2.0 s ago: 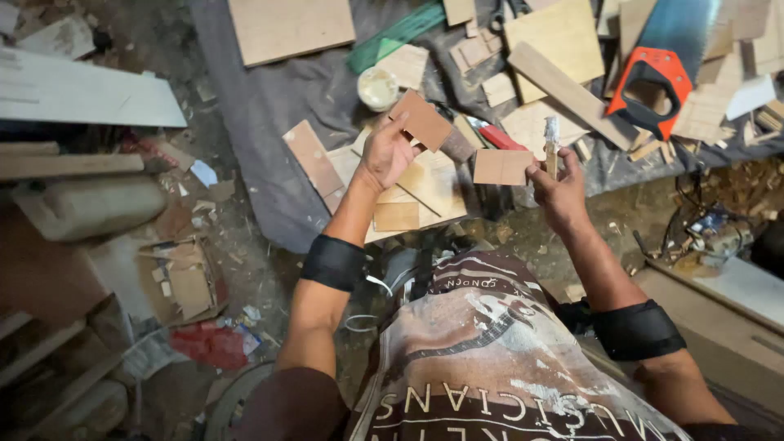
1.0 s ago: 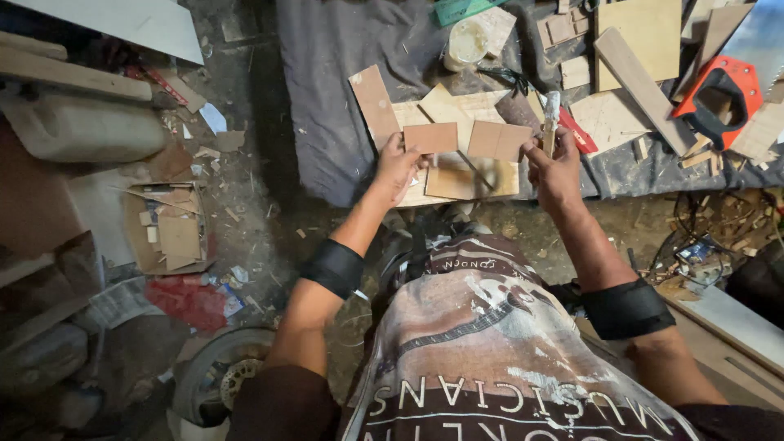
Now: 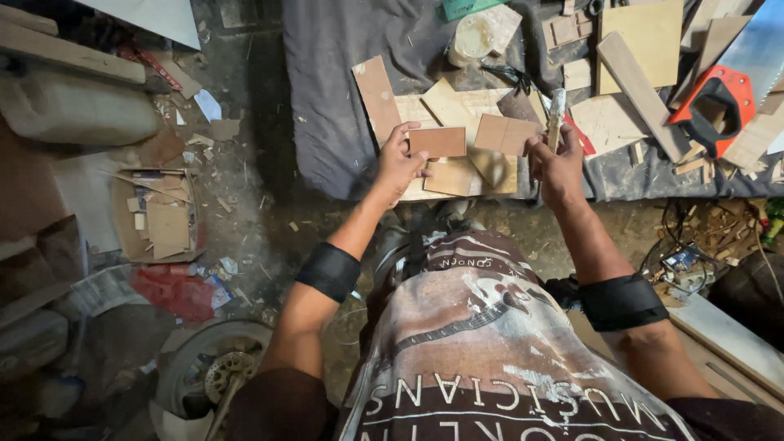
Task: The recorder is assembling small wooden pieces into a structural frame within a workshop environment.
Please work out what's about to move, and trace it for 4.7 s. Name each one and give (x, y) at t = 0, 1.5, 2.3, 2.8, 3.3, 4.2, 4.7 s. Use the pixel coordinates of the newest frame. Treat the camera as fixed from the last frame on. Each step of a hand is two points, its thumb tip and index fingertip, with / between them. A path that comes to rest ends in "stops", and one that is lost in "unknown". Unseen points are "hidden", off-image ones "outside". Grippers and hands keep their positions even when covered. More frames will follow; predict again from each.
small reddish-brown plywood rectangle: (437, 142) (435, 159) (402, 163) (446, 151) (466, 146) stops
small plywood rectangle with pencil lines: (506, 135) (496, 128) (484, 131) (486, 125) (487, 118) (473, 123) (475, 122)
glue brush with white tip: (555, 119) (544, 109) (531, 109) (537, 108) (542, 110) (520, 116) (521, 116)
left hand: (425, 154)/(419, 124) (417, 155)/(425, 140) (388, 127)/(412, 136) (428, 138)/(429, 135) (450, 141)/(447, 119) (445, 133)/(443, 120) (445, 130)/(444, 116)
right hand: (533, 140)/(547, 128) (520, 129)/(538, 115) (510, 132)/(529, 116) (511, 129)/(528, 115) (513, 126)/(535, 113) (497, 138)/(520, 120) (499, 137)/(523, 119)

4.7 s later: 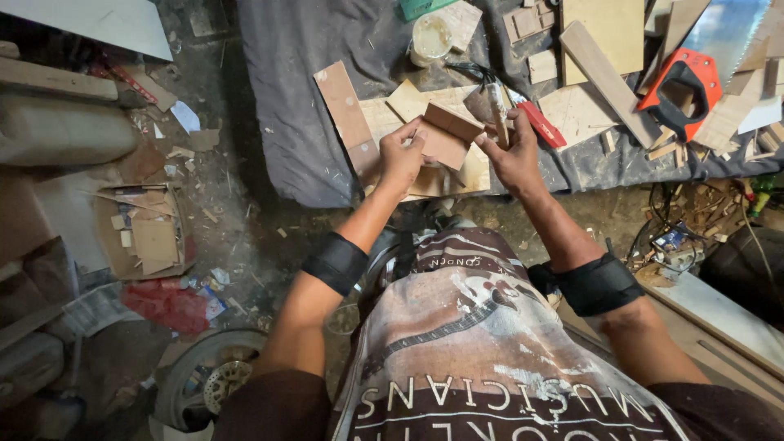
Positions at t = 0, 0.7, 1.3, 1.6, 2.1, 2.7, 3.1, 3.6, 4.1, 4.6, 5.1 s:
small reddish-brown plywood rectangle: (442, 146) (385, 143) (406, 143) (401, 145) (389, 152) (421, 184) (431, 183) (378, 169) (395, 160) stops
small plywood rectangle with pencil lines: (453, 123) (550, 93) (534, 127) (527, 130) (511, 143) (480, 154) (476, 132) (455, 148) (453, 155) (462, 157) (462, 157)
glue brush with white tip: (499, 114) (601, 101) (577, 133) (570, 133) (553, 142) (520, 148) (523, 128) (505, 124) (457, 137) (448, 152) (436, 154)
left hand: (424, 132)/(422, 118) (368, 135)/(365, 120) (390, 135)/(389, 118) (391, 136)/(393, 118) (383, 141)/(389, 124) (399, 180)/(399, 164) (417, 182)/(413, 168) (385, 160)/(386, 158) (378, 159)/(380, 152) (387, 157)/(386, 150) (391, 165)/(385, 158)
right hand: (478, 137)/(501, 117) (566, 115)/(589, 115) (548, 147)/(572, 141) (543, 148)/(565, 142) (529, 157)/(550, 149) (500, 165)/(521, 153) (498, 146)/(518, 136) (485, 149)/(501, 137) (449, 159)/(462, 141) (461, 168)/(453, 156) (451, 168)/(451, 152)

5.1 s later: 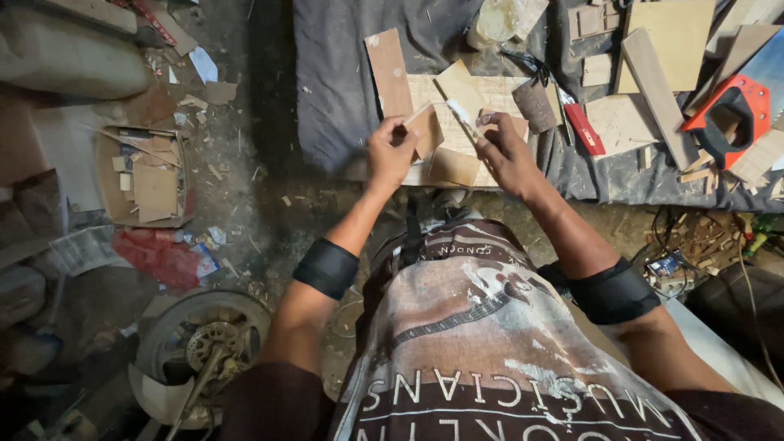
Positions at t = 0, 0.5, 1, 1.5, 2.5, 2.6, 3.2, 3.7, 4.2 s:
small reddish-brown plywood rectangle: (425, 130) (427, 126) (428, 123) (433, 124) (429, 132) (434, 129) (440, 129) stops
glue brush with white tip: (467, 124) (457, 121) (451, 132) (449, 134) (457, 134) (451, 140) (467, 125) (488, 114) (465, 120)
left hand: (417, 131)/(411, 122) (423, 129)/(419, 119) (423, 128)/(420, 117) (427, 130)/(422, 121) (432, 133)/(418, 123) (429, 132)/(415, 121) (438, 135)/(417, 126) stops
right hand: (480, 141)/(483, 125) (469, 143)/(480, 125) (467, 153)/(474, 137) (463, 158)/(471, 141) (469, 157)/(470, 139) (467, 163)/(470, 147) (480, 148)/(487, 131) (495, 137)/(499, 121) (477, 148)/(480, 127)

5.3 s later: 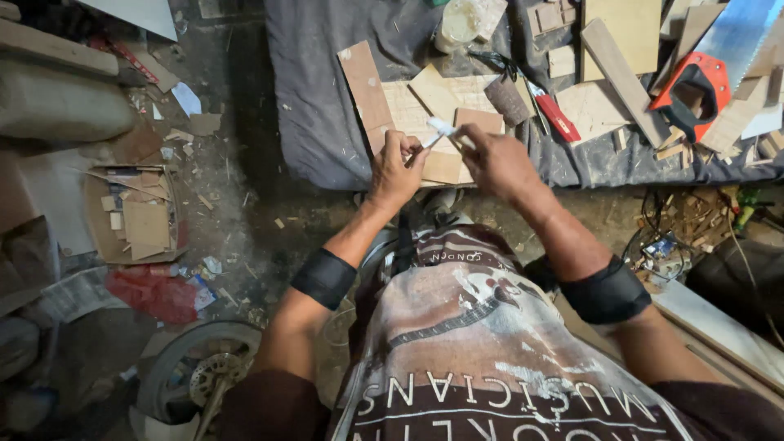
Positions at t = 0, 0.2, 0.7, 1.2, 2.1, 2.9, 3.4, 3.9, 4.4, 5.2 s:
small reddish-brown plywood rectangle: (428, 146) (428, 142) (421, 145) (411, 163) (444, 96) stops
small yellowish plywood rectangle: (441, 168) (441, 168) (441, 168) (441, 168) (441, 168) (439, 170) (432, 162) (425, 164) stops
long reddish plywood strip: (366, 96) (366, 96) (366, 96) (366, 96) (366, 96) (378, 102) (388, 87) (393, 90) (396, 92) (399, 93)
glue brush with white tip: (451, 135) (446, 145) (534, 53) (521, 33) outside outside outside outside hidden hidden
left hand: (426, 150)/(407, 144) (429, 148)/(408, 144) (411, 141)/(405, 136) (394, 176)/(394, 174) (414, 133)/(408, 127) (389, 137)/(375, 131) (403, 140)/(389, 117) (409, 143)/(391, 124) (411, 146)/(393, 133) (407, 176)/(397, 148)
right hand: (463, 153)/(461, 135) (462, 170)/(458, 149) (545, 58)/(549, 58) outside (464, 103)/(460, 74) (446, 175)/(442, 135) (449, 170)/(438, 147) (447, 169)/(436, 141) stops

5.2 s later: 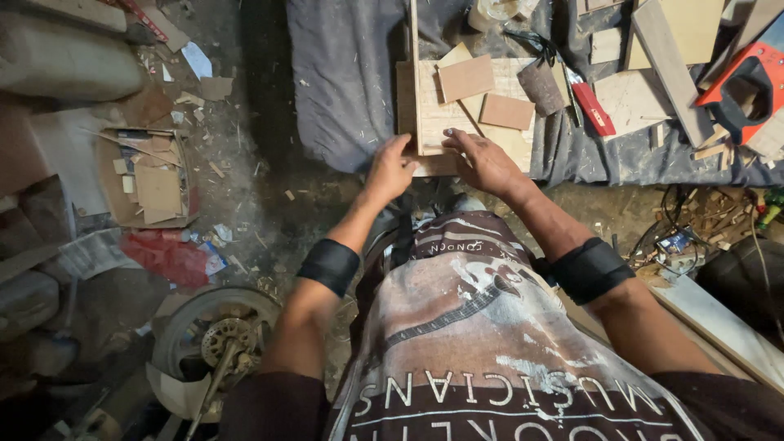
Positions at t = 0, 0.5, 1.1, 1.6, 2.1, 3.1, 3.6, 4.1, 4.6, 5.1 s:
left hand: (418, 163)/(409, 133) (417, 157)/(411, 144) (425, 158)/(412, 144) (418, 158)/(414, 145) (421, 159)/(428, 131) (420, 164)/(426, 130) (415, 161)/(413, 151) (421, 162)/(413, 157) stops
right hand: (459, 161)/(449, 130) (457, 156)/(446, 132) (457, 158)/(447, 134) (458, 157)/(447, 133) (460, 159)/(450, 133) (458, 170)/(455, 132) (474, 162)/(473, 146) (473, 159)/(470, 151) (473, 163)/(471, 160) (472, 167)/(470, 161)

